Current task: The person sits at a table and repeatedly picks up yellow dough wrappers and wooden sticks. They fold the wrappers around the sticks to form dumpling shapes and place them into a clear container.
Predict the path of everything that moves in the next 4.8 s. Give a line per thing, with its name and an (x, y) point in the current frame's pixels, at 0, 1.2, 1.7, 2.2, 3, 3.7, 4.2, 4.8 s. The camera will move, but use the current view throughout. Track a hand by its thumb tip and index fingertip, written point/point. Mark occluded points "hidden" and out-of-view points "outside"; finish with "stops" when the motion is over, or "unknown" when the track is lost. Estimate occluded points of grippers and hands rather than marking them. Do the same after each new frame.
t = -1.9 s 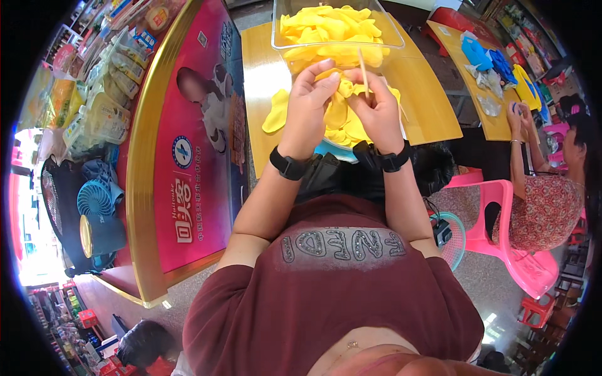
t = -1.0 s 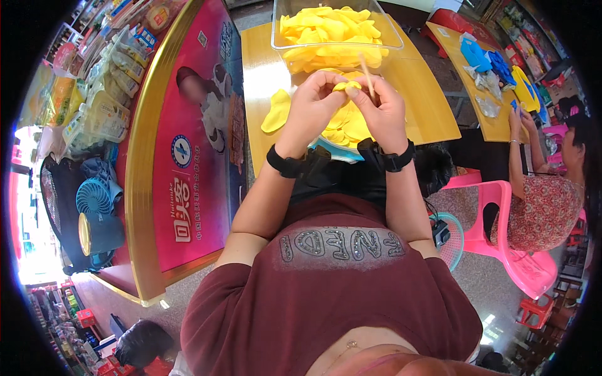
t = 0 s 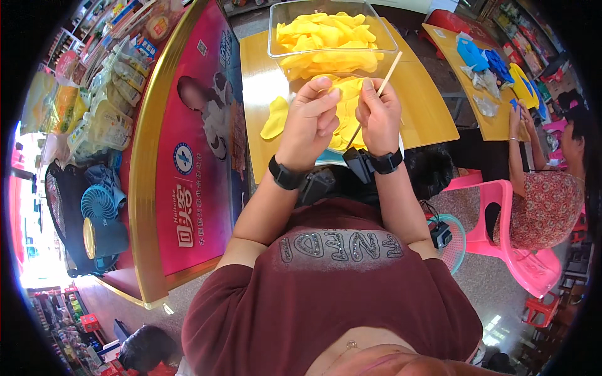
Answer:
wooden stick: (377, 96) (323, 94) (329, 95) (336, 97) hidden hidden hidden hidden
yellow fabric piece: (334, 92) (295, 70) (326, 78) (318, 84) (331, 87) (321, 104) (316, 105) (322, 105)
left hand: (332, 95)/(331, 80) (281, 66)/(300, 71) (324, 83)/(325, 87) (323, 80)/(326, 84) (327, 81)/(332, 97) (311, 76)/(322, 71) (310, 78)/(318, 72) (320, 81)/(323, 82)
right hand: (369, 82)/(362, 84) (333, 104)/(328, 115) (343, 94)/(338, 109) (339, 101)/(335, 107) (347, 96)/(340, 106) (335, 105)/(326, 110) (337, 106)/(326, 113) (341, 105)/(333, 113)

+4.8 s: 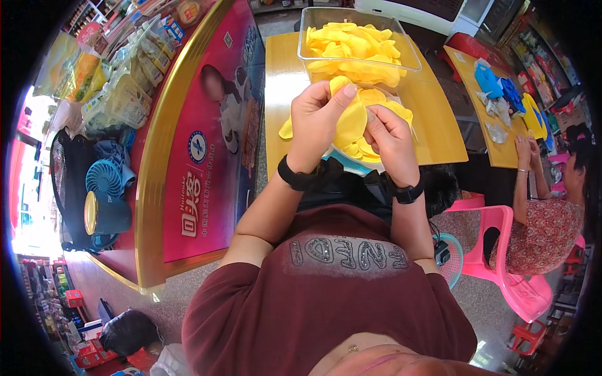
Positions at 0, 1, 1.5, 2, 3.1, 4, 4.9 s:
wooden stick: hidden (363, 109) (364, 103) hidden hidden hidden (381, 95)
yellow fabric piece: (349, 113) (352, 92) (350, 91) (352, 95) (356, 103) (343, 106) (361, 88)
left hand: (351, 89)/(353, 91) (342, 83)/(346, 76) (350, 90)/(348, 94) (351, 91)/(352, 100) (357, 95)/(352, 103) (332, 84)/(343, 92) (339, 86)/(341, 93)
right hand: (367, 115)/(358, 121) (366, 111)/(360, 119) (367, 109)/(360, 116) (370, 110)/(363, 118) (371, 112)/(365, 118) (359, 113)/(353, 124) (383, 99)/(374, 108)

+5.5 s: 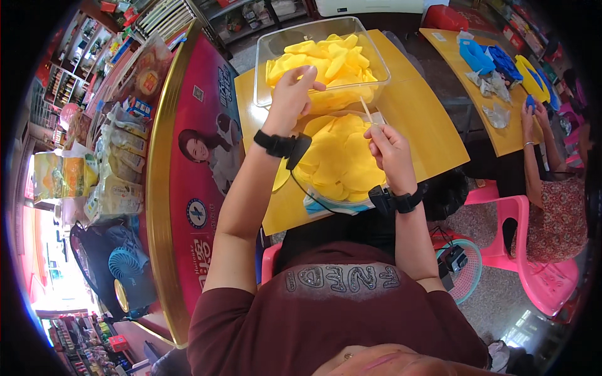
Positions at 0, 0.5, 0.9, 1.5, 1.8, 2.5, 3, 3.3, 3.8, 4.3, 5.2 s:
wooden stick: (370, 117) (367, 121) (363, 122) (360, 127) (379, 138) (365, 144) (343, 161) (357, 156) stops
yellow fabric piece: hidden (312, 135) (306, 115) (343, 157) (339, 146) (338, 148) (325, 156) (334, 162) (336, 164) (333, 173) (330, 155)
left hand: (314, 68)/(314, 72) (315, 134)/(308, 123) (296, 124)/(292, 115) (328, 154)/(324, 137) (330, 147)/(319, 130) (338, 157)/(332, 137) (326, 160)/(320, 130) (328, 163)/(319, 127) (325, 162)/(315, 136) (314, 163)/(320, 141) (334, 159)/(329, 146)
right hand: (375, 129)/(367, 139) (372, 131)/(365, 141) (367, 134)/(361, 143) (352, 145)/(350, 139) (351, 150)/(364, 142) (346, 151)/(343, 153) (328, 165)/(332, 173) (339, 159)/(342, 166) (340, 153)/(344, 161) (339, 154)/(342, 157) (341, 155)/(342, 152)

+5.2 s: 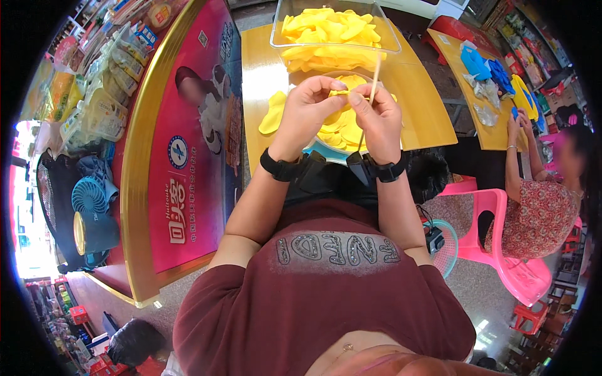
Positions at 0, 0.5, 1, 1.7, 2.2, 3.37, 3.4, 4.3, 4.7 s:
wooden stick: (372, 98) (358, 106) (379, 96) (338, 86) (330, 94) (322, 100) (323, 100) hidden hidden
yellow fabric piece: (342, 96) (325, 98) (331, 110) (310, 76) (311, 74) (301, 72) (303, 72) (333, 87) (325, 87)
left hand: (344, 101)/(343, 88) (324, 96)/(326, 77) (332, 101)/(341, 89) (302, 65)/(323, 73) (301, 65)/(324, 70) (293, 68)/(323, 72) (295, 68)/(323, 72) (332, 87)/(341, 87) (318, 82)/(328, 87)
right hand: (355, 95)/(355, 95) (337, 106)/(338, 107) (366, 88)/(366, 96) (353, 95)/(341, 105) (340, 103)/(334, 116) (333, 110)/(327, 123) (334, 109)/(328, 123) (343, 99)/(335, 111) (340, 96)/(333, 111)

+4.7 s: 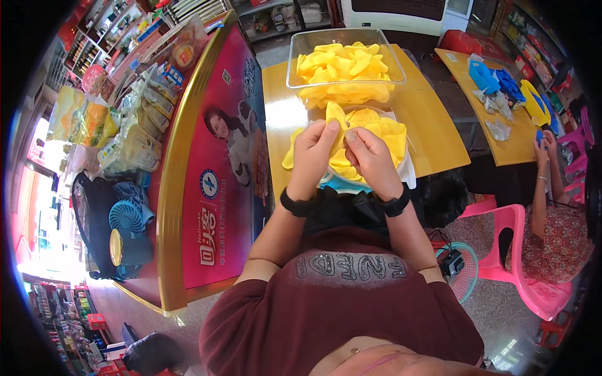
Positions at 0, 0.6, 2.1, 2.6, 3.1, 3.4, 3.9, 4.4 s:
yellow fabric piece: (336, 127) (332, 135) (331, 132) (335, 129) (335, 112) (346, 120) (334, 125) (337, 130)
left hand: (329, 123)/(339, 126) (321, 122)/(336, 120) (334, 122)/(339, 119) (332, 127)/(325, 99) (336, 126)/(340, 123) (346, 135)/(345, 135) (345, 130)/(347, 129) (326, 120)/(335, 122)
right hand: (349, 135)/(344, 148) (345, 140)/(339, 151) (347, 144)/(344, 155) (351, 141)/(348, 150) (353, 142)/(351, 144) (360, 136)/(358, 140) (347, 145)/(346, 145) (356, 139)/(351, 147)

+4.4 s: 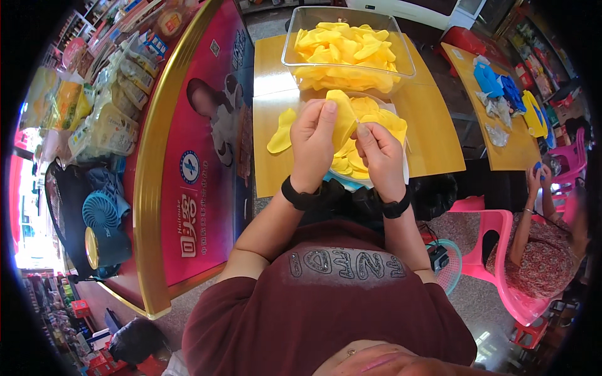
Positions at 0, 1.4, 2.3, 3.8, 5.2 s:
wooden stick: (358, 122) (391, 108) (396, 124) (384, 116) (378, 140)
yellow fabric piece: (341, 118) (362, 44) hidden hidden hidden
yellow fabric piece: hidden hidden (367, 133) (348, 128) (350, 150)
left hand: (331, 106)/(340, 109) (358, 46)/(356, 51) (342, 131)/(342, 126) (334, 115)/(334, 114) (356, 140)/(353, 129)
right hand: (361, 130)/(354, 138) (394, 120)/(385, 127) (389, 138)/(398, 130) (375, 127)/(375, 128) (357, 154)/(367, 155)

